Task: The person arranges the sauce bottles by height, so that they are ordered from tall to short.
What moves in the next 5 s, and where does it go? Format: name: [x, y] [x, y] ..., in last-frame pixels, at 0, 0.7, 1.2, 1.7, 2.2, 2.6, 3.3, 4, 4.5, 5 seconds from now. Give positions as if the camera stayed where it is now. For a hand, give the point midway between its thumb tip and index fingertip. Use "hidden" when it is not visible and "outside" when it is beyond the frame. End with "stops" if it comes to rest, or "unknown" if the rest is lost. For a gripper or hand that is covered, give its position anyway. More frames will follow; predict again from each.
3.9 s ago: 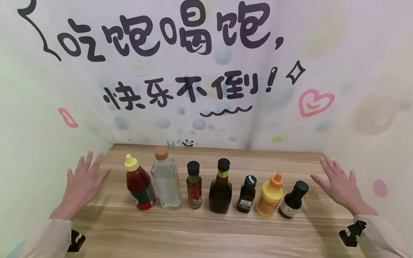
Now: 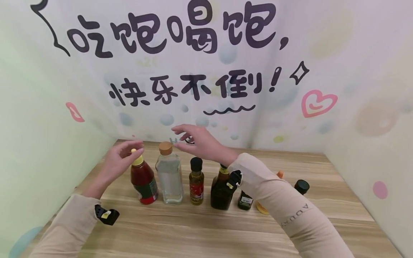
left hand: [142, 147] [146, 151] [146, 156] [147, 159] [147, 161] stops
right hand: [173, 138] [160, 146] [159, 150] [160, 150] [160, 151] [161, 152] [160, 151] [159, 152] [159, 151] [157, 144]

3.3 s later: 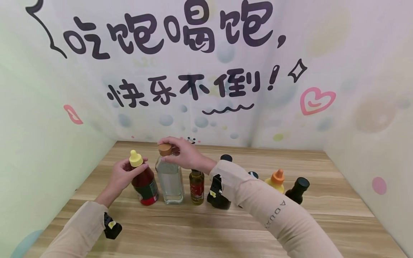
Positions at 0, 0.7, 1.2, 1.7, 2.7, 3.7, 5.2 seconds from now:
clear bottle with brown cap: [170, 176] [170, 176] [168, 176] [167, 170] [164, 150] [158, 151] [158, 151]
right hand: [159, 152] [158, 152] [158, 152] [156, 145] [156, 127] [148, 127] [155, 117]

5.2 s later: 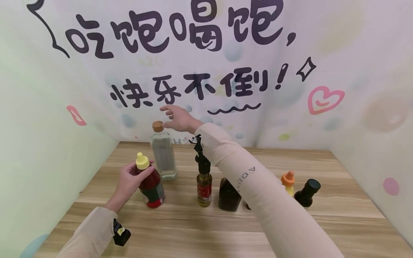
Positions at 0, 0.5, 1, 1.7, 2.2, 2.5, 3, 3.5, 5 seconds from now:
right hand: [161, 118] [179, 112] [195, 111] [229, 135] [228, 155] [229, 161] [230, 164] stops

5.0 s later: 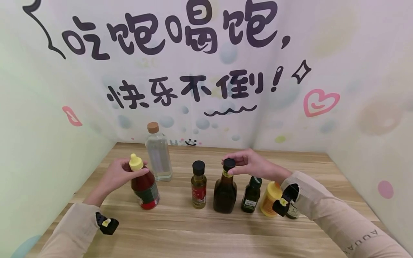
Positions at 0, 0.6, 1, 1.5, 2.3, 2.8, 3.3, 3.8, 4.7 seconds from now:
red sauce bottle with yellow cap: [144, 184] [143, 185] [146, 180] [159, 177] [178, 165] [185, 166] [186, 163] [186, 161] [186, 159]
left hand: [147, 168] [145, 168] [150, 164] [161, 163] [184, 149] [191, 149] [192, 147] [190, 146] [189, 142]

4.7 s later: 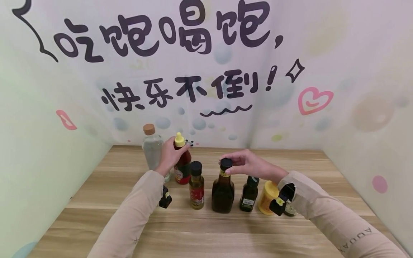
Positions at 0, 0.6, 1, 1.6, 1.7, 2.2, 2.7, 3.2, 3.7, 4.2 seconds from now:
left hand: [185, 143] [184, 142] [183, 137] [178, 136] [177, 137] [184, 145] [199, 156] [203, 166] stops

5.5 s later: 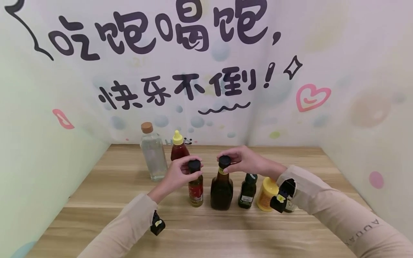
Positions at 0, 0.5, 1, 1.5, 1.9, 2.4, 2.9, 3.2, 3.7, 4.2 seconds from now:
large dark brown sauce bottle with black cap: [222, 186] [222, 186] [223, 178] [215, 168] [211, 164] [206, 159] stops
right hand: [220, 165] [220, 164] [220, 156] [212, 147] [206, 142] [201, 137] [196, 136] [196, 136] [197, 137] [200, 138]

